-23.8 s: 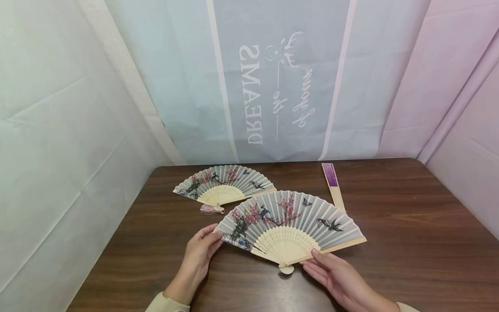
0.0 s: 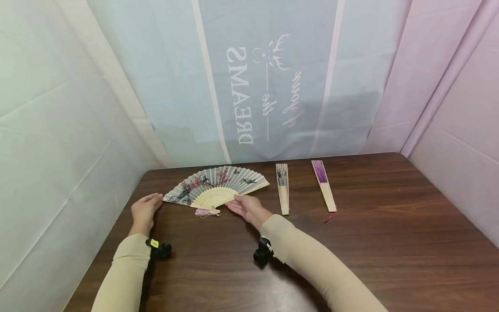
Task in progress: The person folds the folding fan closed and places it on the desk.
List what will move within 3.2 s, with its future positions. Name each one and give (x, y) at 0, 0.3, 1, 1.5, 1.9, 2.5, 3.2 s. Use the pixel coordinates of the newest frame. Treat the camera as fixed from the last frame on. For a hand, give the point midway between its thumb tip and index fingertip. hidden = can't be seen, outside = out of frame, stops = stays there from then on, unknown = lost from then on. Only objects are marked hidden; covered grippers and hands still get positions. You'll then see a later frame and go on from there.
grey floral folding fan with pink tassel: (216, 188) (217, 188) (220, 188) (233, 188) (243, 188) (260, 193) (257, 190)
left hand: (161, 195) (160, 198) (180, 202) (200, 207) (209, 208) (227, 208) (231, 207)
right hand: (236, 197) (238, 197) (244, 201) (260, 202) (271, 203) (290, 213) (289, 210)

